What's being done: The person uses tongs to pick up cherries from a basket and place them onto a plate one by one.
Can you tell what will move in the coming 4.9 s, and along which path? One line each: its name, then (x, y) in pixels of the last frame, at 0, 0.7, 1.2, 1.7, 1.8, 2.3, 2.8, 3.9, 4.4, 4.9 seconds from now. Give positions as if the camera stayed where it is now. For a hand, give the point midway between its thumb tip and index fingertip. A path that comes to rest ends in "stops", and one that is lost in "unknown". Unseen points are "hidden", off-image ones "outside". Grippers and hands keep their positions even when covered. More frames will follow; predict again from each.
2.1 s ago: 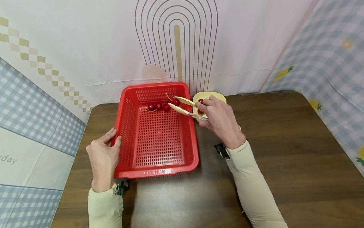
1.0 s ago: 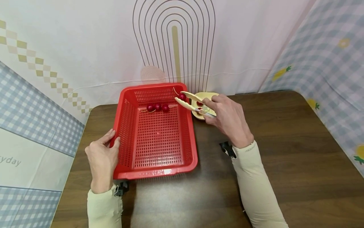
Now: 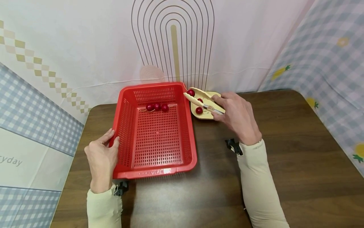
cream kitchen tongs: (205, 103) (209, 102) (210, 103) (211, 103) (211, 103) (211, 105) (211, 105) (210, 108) stops
dark red cherry: (191, 93) (195, 92) (197, 92) (199, 94) (199, 94) (199, 96) (199, 97) (199, 100) stops
right hand: (215, 106) (218, 104) (220, 105) (220, 106) (220, 106) (220, 108) (219, 109) (218, 112) stops

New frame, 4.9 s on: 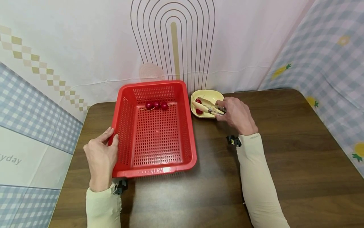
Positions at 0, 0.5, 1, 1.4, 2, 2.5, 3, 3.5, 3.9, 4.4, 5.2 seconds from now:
cream kitchen tongs: (210, 108) (210, 108) (210, 108) (211, 108) (211, 108) (210, 107) (209, 107) (208, 104) (208, 102) (209, 99) (206, 93)
right hand: (218, 113) (219, 114) (219, 114) (219, 113) (219, 111) (218, 112) (218, 112) (218, 109) (218, 106) (218, 102) (216, 96)

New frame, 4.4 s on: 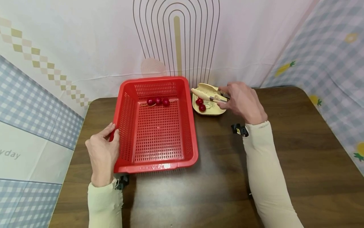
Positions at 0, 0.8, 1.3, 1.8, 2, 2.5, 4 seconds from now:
cream kitchen tongs: (211, 96) (208, 90) (204, 89) (199, 92) (198, 93) (197, 93) (189, 95)
right hand: (221, 99) (219, 93) (214, 92) (209, 93) (207, 95) (205, 95) (198, 97)

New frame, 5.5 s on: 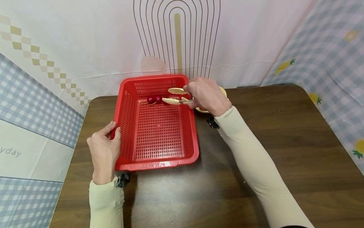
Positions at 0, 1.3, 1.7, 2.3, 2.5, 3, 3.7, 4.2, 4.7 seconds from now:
cream kitchen tongs: (182, 98) (177, 98) (176, 98) (176, 99) (176, 99) (175, 99) stops
right hand: (189, 100) (186, 100) (185, 100) (186, 100) (186, 100) (185, 99) (181, 99) (181, 97) (183, 100)

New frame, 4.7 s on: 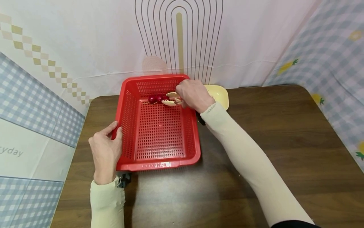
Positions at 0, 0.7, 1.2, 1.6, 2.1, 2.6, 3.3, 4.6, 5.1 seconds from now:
right hand: (185, 100) (184, 104) (186, 106) (186, 108) (186, 111) (187, 111) (187, 110) (188, 109) (189, 110)

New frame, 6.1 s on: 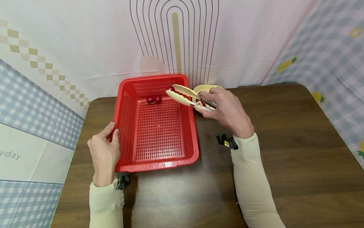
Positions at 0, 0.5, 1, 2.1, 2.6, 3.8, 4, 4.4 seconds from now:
cream kitchen tongs: (192, 99) (198, 96) (205, 95) (217, 95) (218, 96) (215, 95) (214, 95) (211, 91)
dark red cherry: (172, 89) (178, 87) (184, 84) (199, 83) (201, 85) (206, 101) stops
right hand: (200, 105) (206, 103) (213, 100) (225, 98) (225, 100) (223, 99) (222, 99) (220, 95)

